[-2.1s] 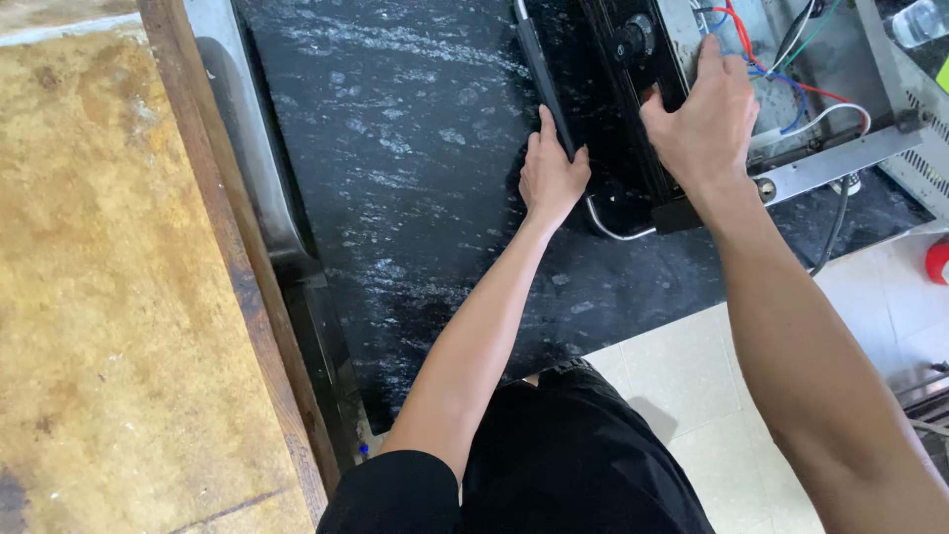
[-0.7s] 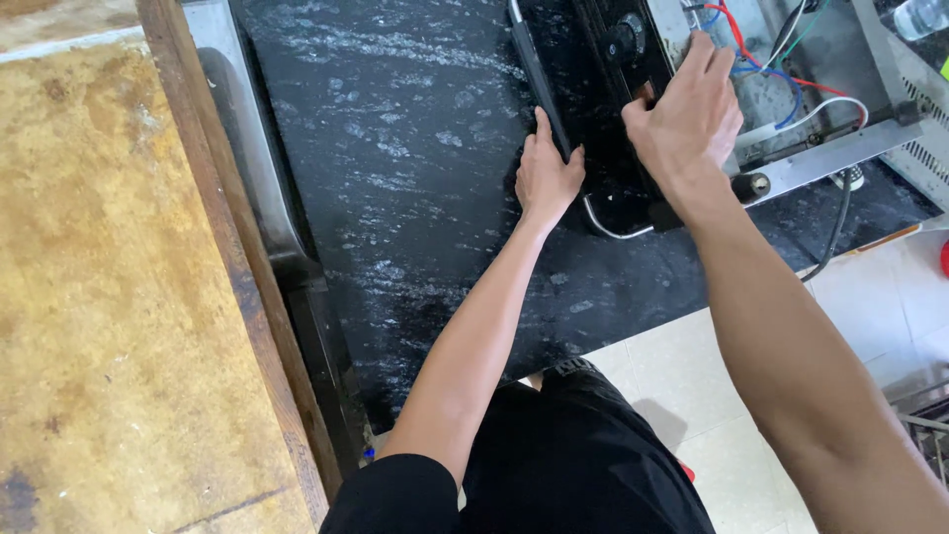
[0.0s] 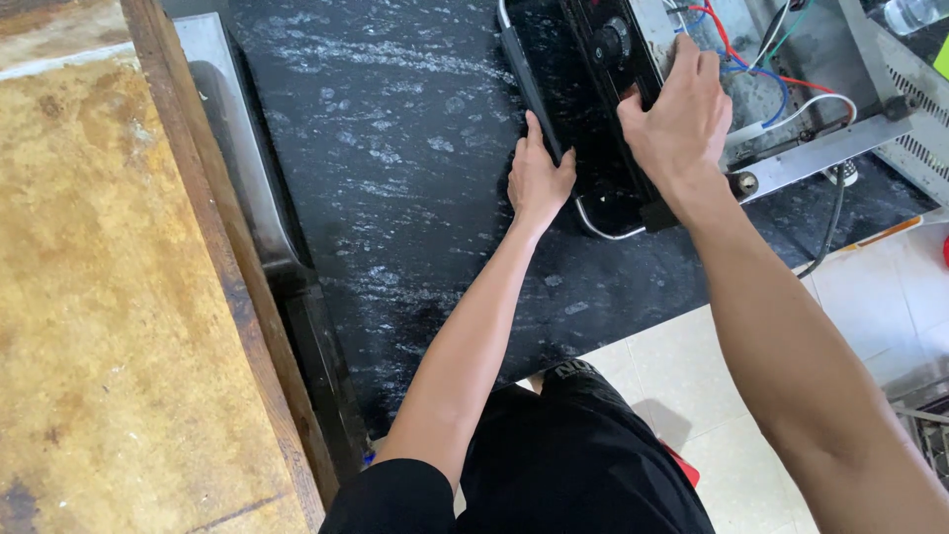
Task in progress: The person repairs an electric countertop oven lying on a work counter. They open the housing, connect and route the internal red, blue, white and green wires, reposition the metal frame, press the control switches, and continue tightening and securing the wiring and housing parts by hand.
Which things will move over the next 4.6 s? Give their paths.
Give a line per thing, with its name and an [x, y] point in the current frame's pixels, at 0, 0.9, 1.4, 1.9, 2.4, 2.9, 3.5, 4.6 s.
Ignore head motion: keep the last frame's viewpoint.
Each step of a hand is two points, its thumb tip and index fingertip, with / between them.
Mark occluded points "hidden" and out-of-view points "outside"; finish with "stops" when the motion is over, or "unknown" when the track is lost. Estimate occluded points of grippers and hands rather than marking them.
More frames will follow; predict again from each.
metal countertop oven: [733, 86] [727, 84] [720, 85] [697, 94] [745, 57] [744, 49] [749, 50] [755, 48]
blue wire with black-sleeved terminal: hidden hidden hidden [702, 90] [706, 61] [651, 77] [622, 96] [606, 92]
left hand: [572, 151]/[524, 110] [571, 152]/[524, 113] [569, 152]/[520, 111] [562, 152]/[530, 121] [677, 79]/[632, 74] [660, 117]/[622, 85] [666, 123]/[622, 91] [678, 128]/[623, 90]
right hand: [633, 91]/[682, 36] [629, 95]/[680, 39] [643, 100]/[703, 18] [745, 54]/[739, 38] [728, 66]/[717, 51] [662, 56]/[645, 48] [634, 73]/[620, 71] [622, 86]/[620, 82]

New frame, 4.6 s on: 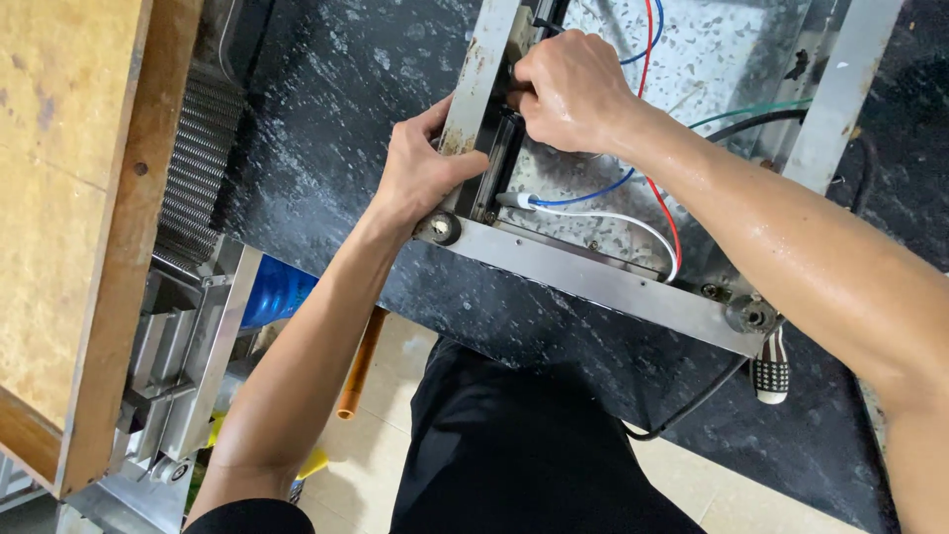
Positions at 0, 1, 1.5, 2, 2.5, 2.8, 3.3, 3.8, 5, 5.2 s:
metal countertop oven: [645, 131] [636, 133] [634, 134] [630, 136] [633, 136] [635, 132] [637, 133] [589, 124] stops
blue wire with black-sleeved terminal: [513, 98] [506, 117] [507, 117] [506, 118] [505, 126] [509, 127] [517, 128] [560, 104] [608, 63] [604, 60]
left hand: [480, 160]/[474, 95] [475, 165]/[468, 97] [473, 166]/[456, 94] [473, 166]/[460, 97] [471, 172]/[459, 105] [475, 173]/[462, 108] [474, 173]/[463, 106] [478, 156]/[429, 94] [596, 83]/[611, 77] [596, 80]/[612, 76]
right hand: [523, 100]/[535, 96] [514, 123]/[522, 114] [515, 132]/[520, 121] [510, 129]/[526, 126] [516, 132]/[525, 129] [517, 137]/[525, 135] [532, 157]/[540, 157] [558, 123]/[560, 103] [639, 57]/[629, 61] [636, 57]/[623, 61]

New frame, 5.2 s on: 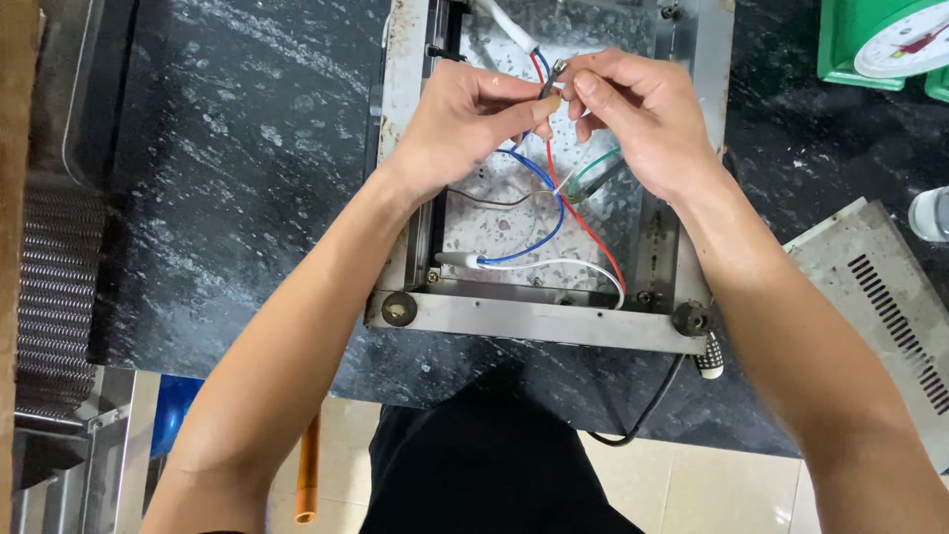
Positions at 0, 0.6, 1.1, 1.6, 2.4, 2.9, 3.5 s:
blue wire with black-sleeved terminal: [547, 89] [581, 89] [580, 95] [579, 91] [573, 107] stops
left hand: [548, 109]/[559, 103] [551, 118]/[567, 77] [568, 110]/[568, 90] [558, 112]/[564, 99] [558, 123]/[568, 109] [559, 118]/[565, 102] [557, 110]/[565, 100]
right hand: [580, 82]/[563, 87] [625, 42]/[591, 80] [611, 66]/[599, 86] [621, 59]/[601, 81] [599, 76]/[584, 99] [603, 73]/[590, 102] [602, 81]/[581, 99]

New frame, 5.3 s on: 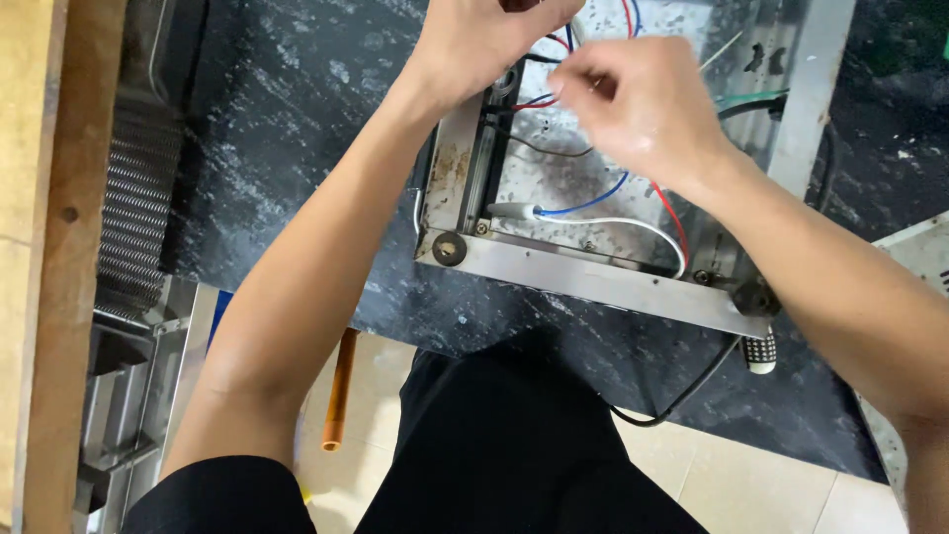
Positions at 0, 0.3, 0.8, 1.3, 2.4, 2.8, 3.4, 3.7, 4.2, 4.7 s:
blue wire with black-sleeved terminal: [540, 101] [545, 104] [497, 120] [501, 125] [499, 121] [500, 117] [501, 111] [496, 112] [503, 115] [527, 117]
left hand: outside/[544, 6] [521, 34]/[516, 42] [463, 60]/[460, 90] [433, 81]/[441, 62] [443, 84]/[472, 119] [448, 82]/[469, 138] [448, 87]/[475, 128] [443, 85]/[474, 128] [446, 83]/[471, 136] [450, 85]/[476, 120]
right hand: [556, 91]/[558, 81] [540, 67]/[526, 30] [503, 117]/[513, 109] [510, 120]/[522, 128] [507, 127]/[531, 128] [510, 113]/[514, 121] [506, 120]/[523, 127] [508, 123]/[528, 129] [514, 127]/[526, 137] [530, 119]/[541, 99]

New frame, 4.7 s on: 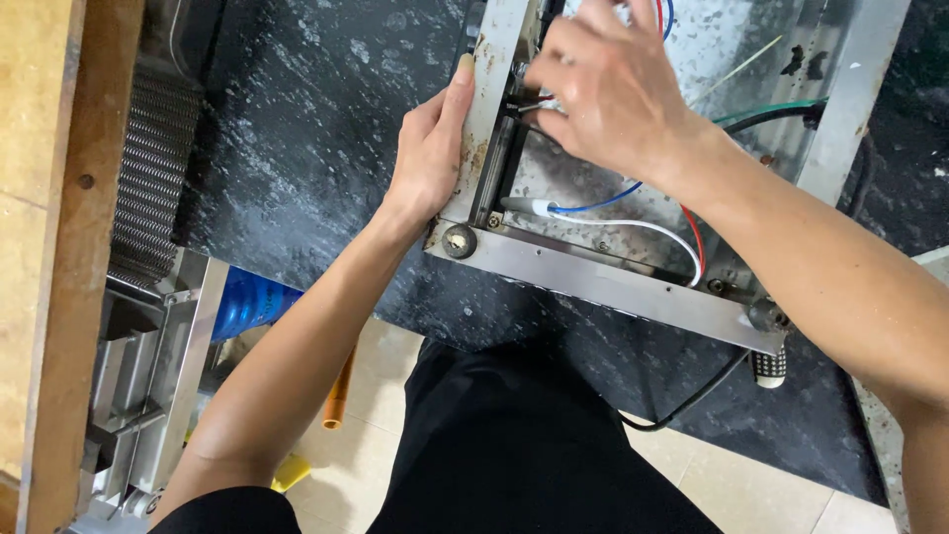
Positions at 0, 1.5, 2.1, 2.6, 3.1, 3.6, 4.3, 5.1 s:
brown wire with black-sleeved terminal: hidden [525, 118] [552, 111] [583, 104] [614, 87] [610, 87] [620, 75] [634, 67]
left hand: [464, 73]/[489, 111] [497, 29]/outside [492, 25]/outside [501, 30]/outside [599, 41]/[601, 61] [577, 30]/[578, 62] [577, 31]/[594, 54] [608, 79]/[630, 47]
right hand: [540, 112]/[552, 93] [554, 126]/[548, 130] [571, 133]/[584, 134] [588, 120]/[581, 117] [620, 96]/[609, 93] [614, 110]/[622, 95] [618, 111]/[631, 74] [632, 95]/[625, 78]

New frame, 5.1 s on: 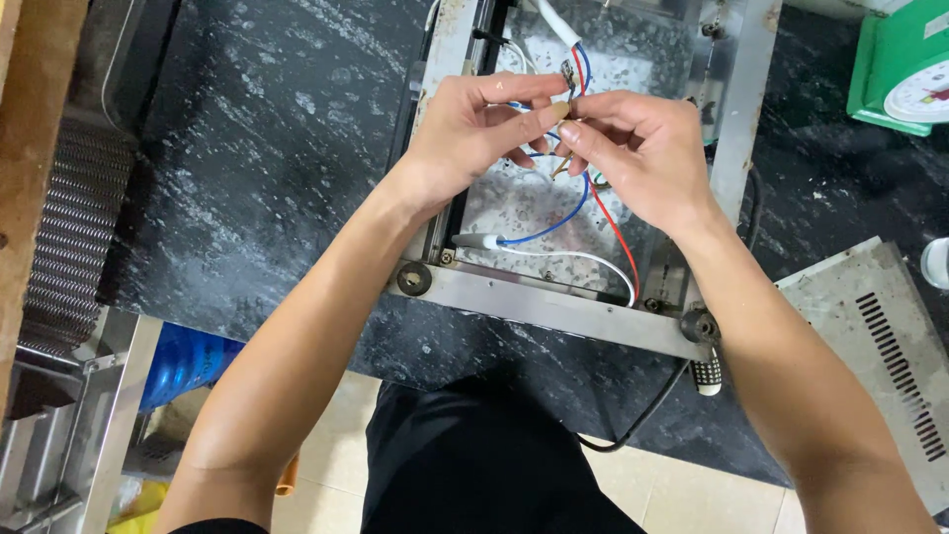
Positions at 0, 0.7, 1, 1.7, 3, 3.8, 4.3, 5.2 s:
brown wire with black-sleeved terminal: [571, 107] [567, 116] [570, 115] [569, 116] [588, 130] [595, 135] [594, 135] [587, 133]
left hand: [551, 117]/[566, 90] [554, 100]/[556, 97] [558, 99]/[559, 93] [579, 85]/[566, 89] [597, 110]/[602, 107] [603, 126]/[606, 129] [592, 127]/[606, 120] [586, 130]/[598, 121]
right hand: [570, 131]/[563, 115] [568, 139]/[569, 112] [569, 136]/[568, 112] [598, 109]/[592, 94] [617, 88]/[610, 89] [617, 101]/[614, 102] [625, 98]/[612, 100] [627, 92]/[617, 75]

